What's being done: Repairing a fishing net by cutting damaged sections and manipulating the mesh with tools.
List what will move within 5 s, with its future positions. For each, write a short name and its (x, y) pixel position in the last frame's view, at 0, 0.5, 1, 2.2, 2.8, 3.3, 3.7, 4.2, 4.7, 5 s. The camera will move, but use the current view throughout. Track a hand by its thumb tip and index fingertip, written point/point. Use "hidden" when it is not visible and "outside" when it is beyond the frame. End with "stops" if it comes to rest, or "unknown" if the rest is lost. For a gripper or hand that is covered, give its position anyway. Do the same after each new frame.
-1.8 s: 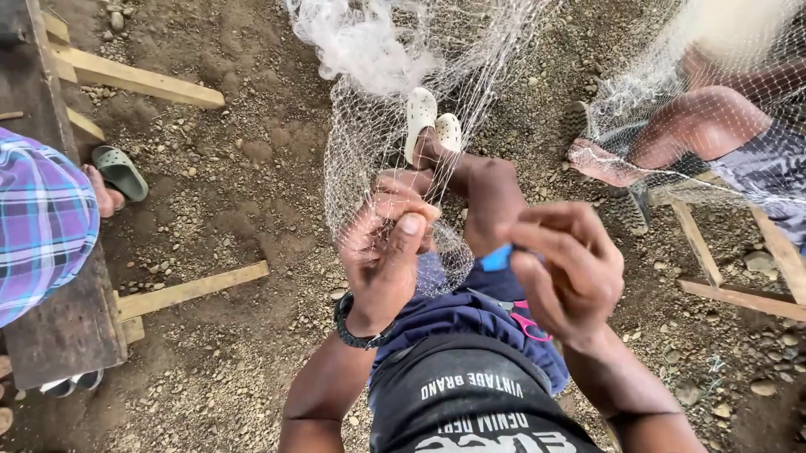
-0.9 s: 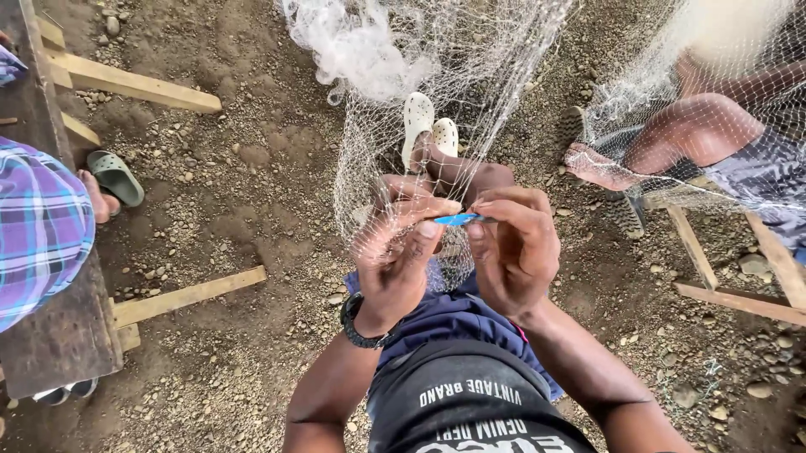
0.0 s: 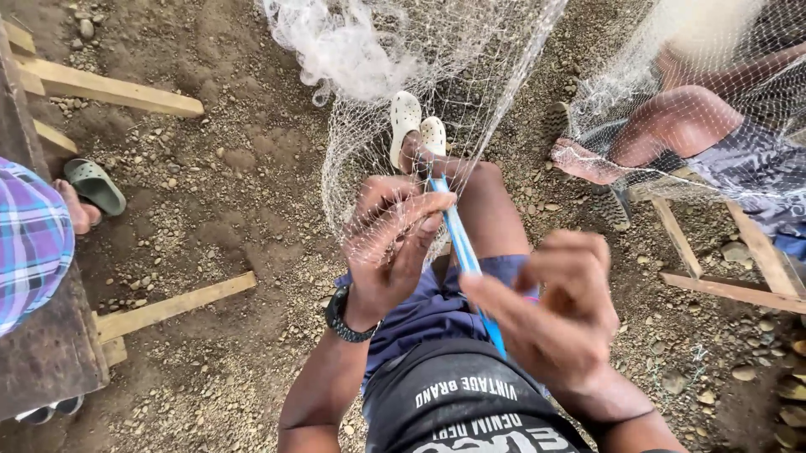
white mesh fishing net: (384, 157) (380, 161) (373, 167) (387, 164) (357, 156) (359, 148) (360, 148) (330, 130) (306, 124) (279, 125)
blue netting needle: (467, 262) (543, 265) (646, 366) (635, 418) (588, 359) (569, 311) (535, 230) (391, 219) stops
left hand: (429, 222)/(444, 195) (414, 228)/(430, 204) (424, 230)/(420, 206) (423, 249)/(397, 207) (380, 230)/(380, 201) (390, 213)/(385, 190) (402, 218)/(403, 204) (389, 219)/(383, 196) (379, 202)/(343, 162) (360, 184)/(345, 182)
right hand: (480, 281)/(483, 279) (551, 248)/(533, 230) (604, 344)/(598, 326) (591, 400)/(573, 372) (572, 351)/(534, 323) (547, 311)/(525, 289) (520, 242)/(506, 234) (502, 241)/(504, 222) (511, 324)/(507, 303) (514, 324)/(508, 303)

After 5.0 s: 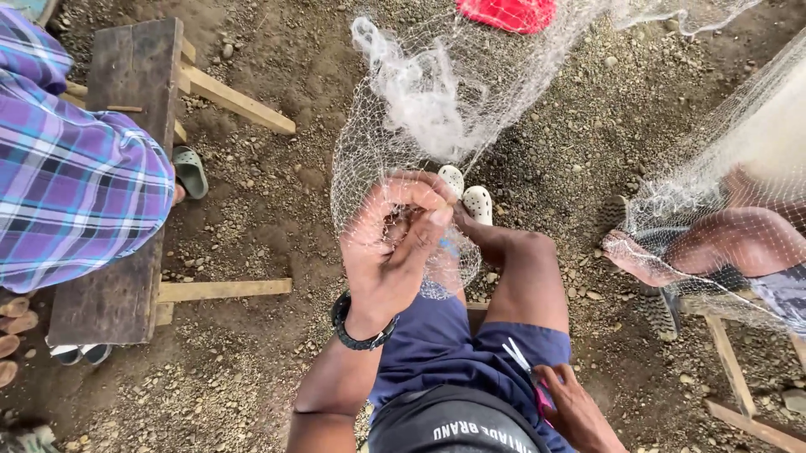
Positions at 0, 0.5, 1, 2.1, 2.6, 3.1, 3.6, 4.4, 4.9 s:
white mesh fishing net: (401, 157) (426, 159) (438, 168) (427, 165) (442, 158) (445, 157) (453, 162) (449, 160) (433, 147)
pink-handled scissors: (534, 377) (599, 314) (615, 262) (631, 258) (599, 249) (657, 224) (619, 219) (571, 208) (601, 230)
left hand: (447, 216)/(439, 211) (463, 250)/(445, 220) (475, 250)/(489, 228) (452, 250)/(451, 212) (465, 219)/(465, 202) (465, 215)/(466, 199) (483, 220)/(483, 205) (473, 222)/(470, 195) (458, 222)/(458, 198)
right hand: (536, 400)/(533, 377) (587, 322)/(598, 289) (560, 218)/(556, 196) (563, 221)/(565, 198) (540, 243)/(553, 200) (519, 252)/(544, 181) (520, 260)/(538, 180) (495, 248)/(509, 179) (523, 247)/(530, 183)

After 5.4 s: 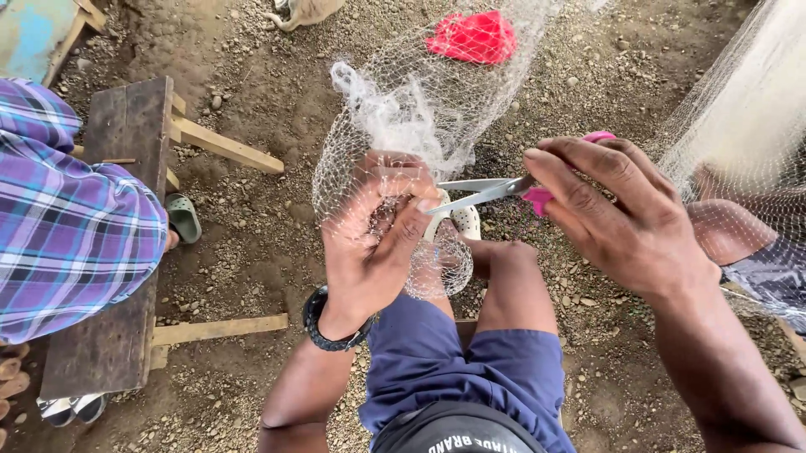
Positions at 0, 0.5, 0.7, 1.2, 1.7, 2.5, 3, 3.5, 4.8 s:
white mesh fishing net: (390, 145) (401, 141) (403, 142) (400, 140) (390, 144) (383, 153) (378, 152) stops
pink-handled scissors: (521, 187) (557, 173) (566, 177) (563, 178) (558, 187) (561, 182) (548, 185) (545, 185) (531, 184)
left hand: (384, 206)/(388, 164) (436, 224)/(420, 174) (428, 219)/(429, 173) (420, 217)/(403, 158) (409, 193)/(417, 183) (399, 197)/(394, 185) (396, 204)/(385, 190) (396, 204)/(377, 197) (402, 235)/(376, 204)
right hand: (529, 191)/(528, 162) (552, 167)/(536, 146) (557, 162)/(536, 141) (565, 162)/(544, 141) (570, 171)/(555, 142) (576, 180)/(541, 156) (575, 180)/(533, 158) (584, 182)/(540, 163) (579, 178)/(532, 162)

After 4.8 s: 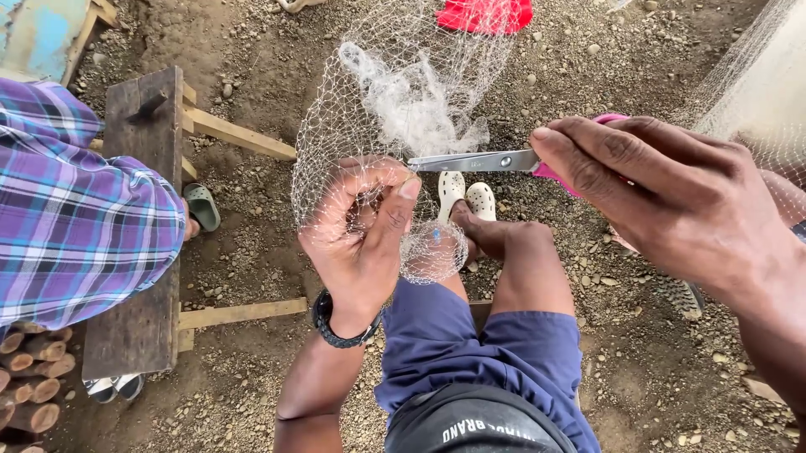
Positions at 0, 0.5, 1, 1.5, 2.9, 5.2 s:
white mesh fishing net: (375, 136) (375, 133) (381, 125) (398, 150) (376, 144) (431, 160)
blue netting needle: (437, 234) (437, 234) (437, 234) (437, 234) (702, 213) outside
pink-handled scissors: (523, 161) (545, 165) (520, 399) (529, 392) stops
left hand: (408, 219)/(379, 187) (406, 185)/(389, 169) (378, 165)/(388, 151) (384, 199)/(382, 173) (376, 200)/(391, 186) (445, 221)/(458, 221)
right hand: (595, 153)/(542, 137) (597, 183)/(567, 151) (532, 409)/(534, 405) (489, 277)/(479, 250) (777, 210)/(754, 226) outside

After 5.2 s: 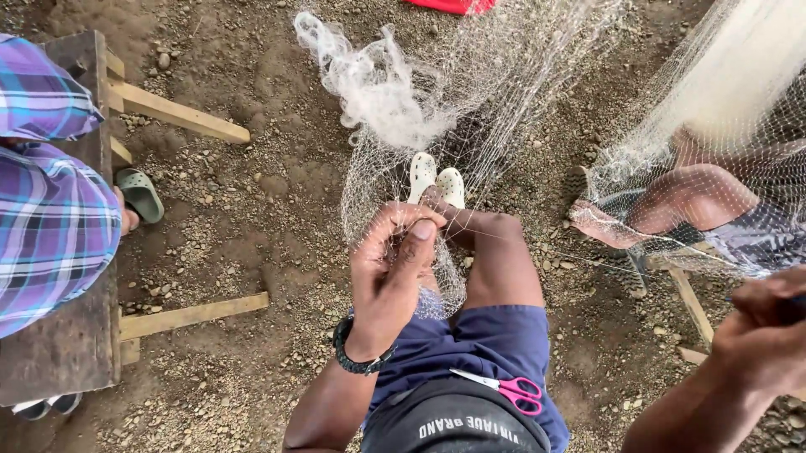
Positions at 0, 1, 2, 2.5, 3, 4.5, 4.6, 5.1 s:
white mesh fishing net: (409, 164) (411, 159) (389, 153) (389, 160) (403, 167) (412, 179) (412, 178) (419, 177)
blue netting needle: (781, 303) hidden (782, 293) (555, 345) (502, 366) (487, 357) (488, 358) (483, 344)
left hand: (426, 232)/(439, 229) (397, 212)/(406, 250) (401, 216)/(402, 206) (404, 219)/(405, 205) (415, 230)/(428, 227) (402, 245)/(415, 225) (425, 264)/(425, 237) (449, 253)/(447, 246)
right hand: (798, 288)/(785, 283) (498, 241)/(473, 234) (775, 291)/(733, 258) (538, 325)/(513, 312) (494, 356)/(464, 341) (473, 357)/(455, 337) (476, 355)/(456, 336) (419, 448)/(382, 405)

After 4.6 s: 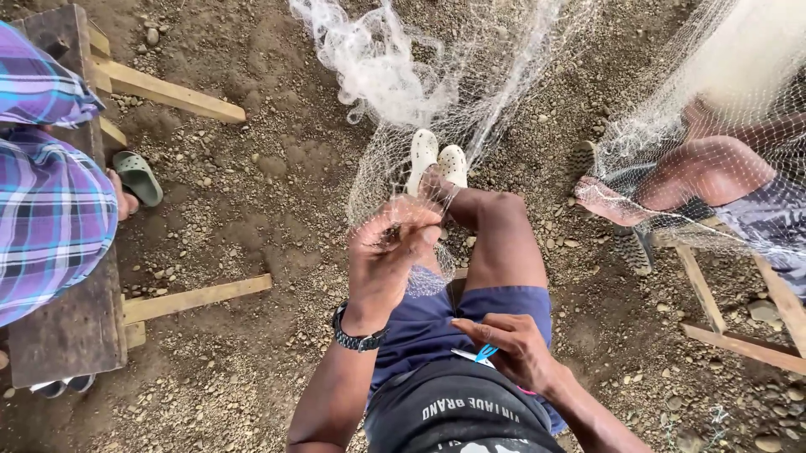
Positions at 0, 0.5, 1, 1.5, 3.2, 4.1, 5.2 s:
white mesh fishing net: (409, 157) (415, 156) (437, 170) (451, 168) (431, 152) (436, 156) (460, 143)
blue netting needle: (486, 352) (484, 294) (480, 212) (441, 262) (583, 355) (488, 260) (504, 264)
left hand: (424, 247)/(424, 219) (448, 237)/(445, 229) (444, 236)/(447, 235) (446, 239)/(451, 233) (408, 208)/(457, 211) (435, 209)/(454, 210) (414, 175)/(437, 178)
right hand: (477, 338)/(457, 319) (416, 441)/(378, 396) (500, 199)/(495, 189) (453, 261)/(446, 229) (571, 338)/(555, 321) (442, 278)/(442, 251) (475, 248)/(477, 241)

